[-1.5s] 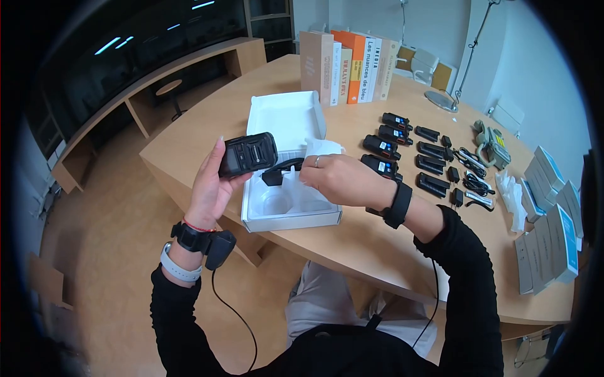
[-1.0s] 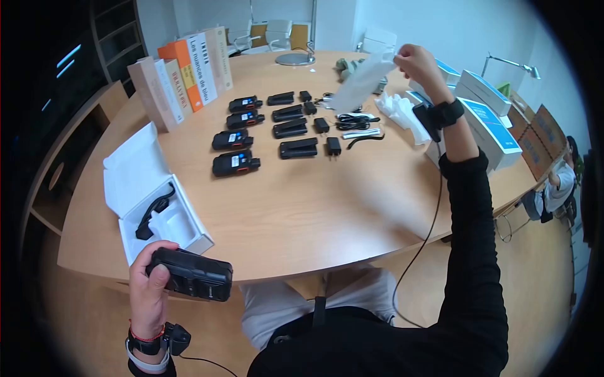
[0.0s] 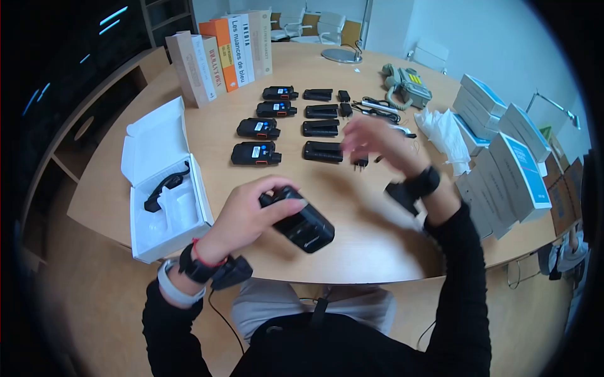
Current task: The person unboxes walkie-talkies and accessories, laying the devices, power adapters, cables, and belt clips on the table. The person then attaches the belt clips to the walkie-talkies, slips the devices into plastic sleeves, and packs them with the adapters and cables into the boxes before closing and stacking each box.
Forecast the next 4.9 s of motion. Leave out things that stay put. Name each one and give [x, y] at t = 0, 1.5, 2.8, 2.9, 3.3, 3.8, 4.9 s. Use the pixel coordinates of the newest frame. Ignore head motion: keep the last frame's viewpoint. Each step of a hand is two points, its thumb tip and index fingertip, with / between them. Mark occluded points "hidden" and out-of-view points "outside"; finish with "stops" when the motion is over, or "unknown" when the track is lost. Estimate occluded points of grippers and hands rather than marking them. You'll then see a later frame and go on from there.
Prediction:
black walkie-talkie: [298, 219] [331, 175] [323, 165] [323, 165] [322, 167] [319, 164] [265, 180]
black back cover with belt clip: hidden hidden hidden hidden [336, 162] [330, 171] [354, 151]
left hand: [299, 204]/[295, 192] [323, 186]/[338, 151] [311, 179]/[319, 151] [311, 180]/[319, 151] [310, 181]/[323, 154] [307, 175]/[322, 148] [245, 173]/[249, 166]
right hand: [360, 120]/[347, 132] [342, 143]/[330, 155] [337, 161]/[329, 154] [337, 163]/[326, 159] [334, 166]/[320, 164] [334, 167]/[325, 160] [360, 146]/[353, 136]

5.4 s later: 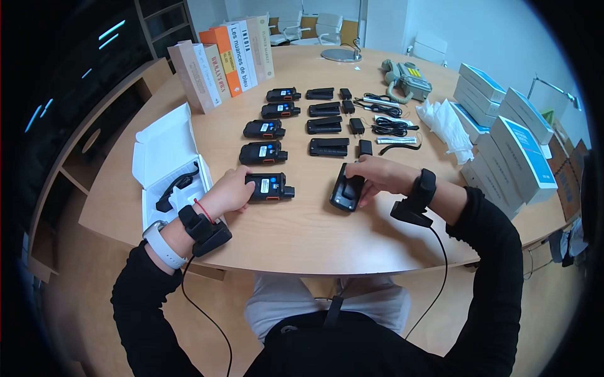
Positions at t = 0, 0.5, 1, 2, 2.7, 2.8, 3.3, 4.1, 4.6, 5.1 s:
black back cover with belt clip: [346, 188] [342, 179] [333, 176] [329, 162] stops
black power adapter: [164, 205] [164, 205] [164, 205] [164, 205] [164, 205] [164, 205] [168, 201] [155, 196] [143, 185] [172, 186]
black cable bundle: [182, 181] [182, 181] [182, 181] [182, 181] [173, 187] [171, 190] [177, 185] [173, 185] [181, 129] [208, 144]
white and blue product box: [176, 200] [176, 200] [176, 200] [184, 208] [184, 209] [183, 210] [179, 202] stops
left hand: [252, 183]/[249, 175] [263, 204]/[275, 174] [257, 197]/[268, 166] [151, 214]/[147, 201] [152, 223]/[153, 213] [151, 222]/[151, 213] [163, 211]/[164, 200] [153, 205]/[149, 194] [142, 190]/[137, 181] [164, 197]/[164, 192]
right hand: [347, 173]/[351, 176] [351, 165]/[352, 172] [342, 179]/[342, 166] [228, 222]/[217, 205] [181, 181]/[177, 177] [177, 184]/[172, 181] [183, 179]/[182, 182] [181, 182]/[181, 176] [187, 138]/[192, 131] [217, 156]/[221, 154]

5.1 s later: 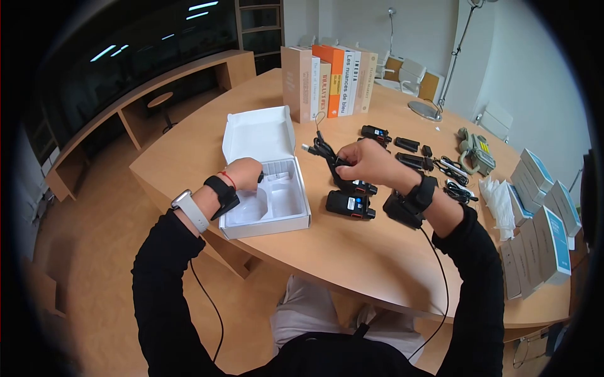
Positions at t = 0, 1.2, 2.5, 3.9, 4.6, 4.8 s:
black power adapter: [259, 176] [388, 216] [445, 242] [433, 221] stops
black cable bundle: [329, 156] [413, 195] [468, 229] [465, 217] [466, 224] [466, 224]
left hand: [251, 183]/[251, 179] [384, 212]/[382, 203] [436, 242]/[448, 241] [273, 189]/[272, 182] [236, 182]/[230, 192] [238, 186]/[234, 195]
right hand: [340, 171]/[340, 170] [406, 212]/[405, 199] [475, 237]/[467, 224] [473, 225]/[470, 217] [393, 222]/[386, 214] [316, 184]/[314, 175]

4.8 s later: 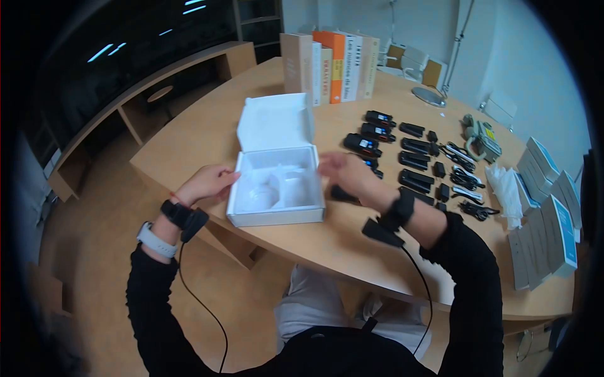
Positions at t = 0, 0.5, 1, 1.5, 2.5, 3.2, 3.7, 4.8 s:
white and blue product box: [277, 185] [286, 184] [278, 191] [272, 200] [257, 215] [256, 174] [257, 170] [313, 236]
left hand: [239, 174]/[235, 184] [244, 141]/[251, 148] [228, 132]/[243, 134] [228, 182]/[230, 155] [223, 231]/[218, 208] [216, 171]/[196, 140] [218, 171]/[192, 138] [273, 264]/[293, 252]
right hand: [320, 169]/[317, 161] [312, 118]/[311, 121] [312, 112]/[305, 113] [309, 171]/[306, 144] [315, 243]/[286, 207] [290, 146]/[299, 114] [292, 146]/[300, 114] [337, 266]/[329, 214]

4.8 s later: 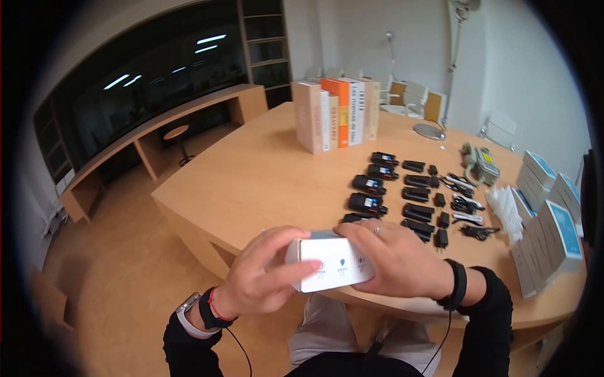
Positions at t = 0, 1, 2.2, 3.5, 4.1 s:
white and blue product box: [330, 259] [569, 228] [564, 220] stops
left hand: [300, 278]/[319, 260] [417, 282]/[421, 276] [436, 278]/[439, 273] [450, 266]/[451, 262] [453, 271]/[453, 268]

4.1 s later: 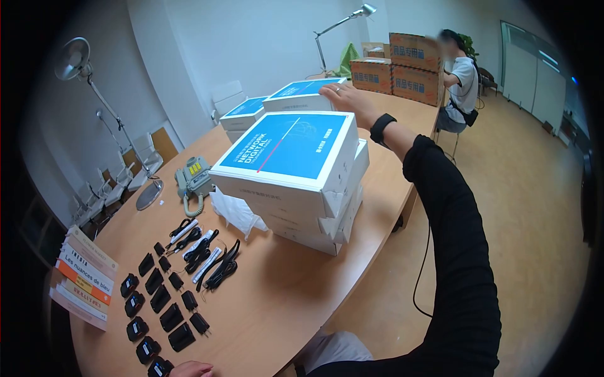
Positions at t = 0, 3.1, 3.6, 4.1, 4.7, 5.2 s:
white and blue product box: [304, 93] [393, 141] stops
white and blue product box: hidden hidden hidden [333, 68] [180, 325] outside

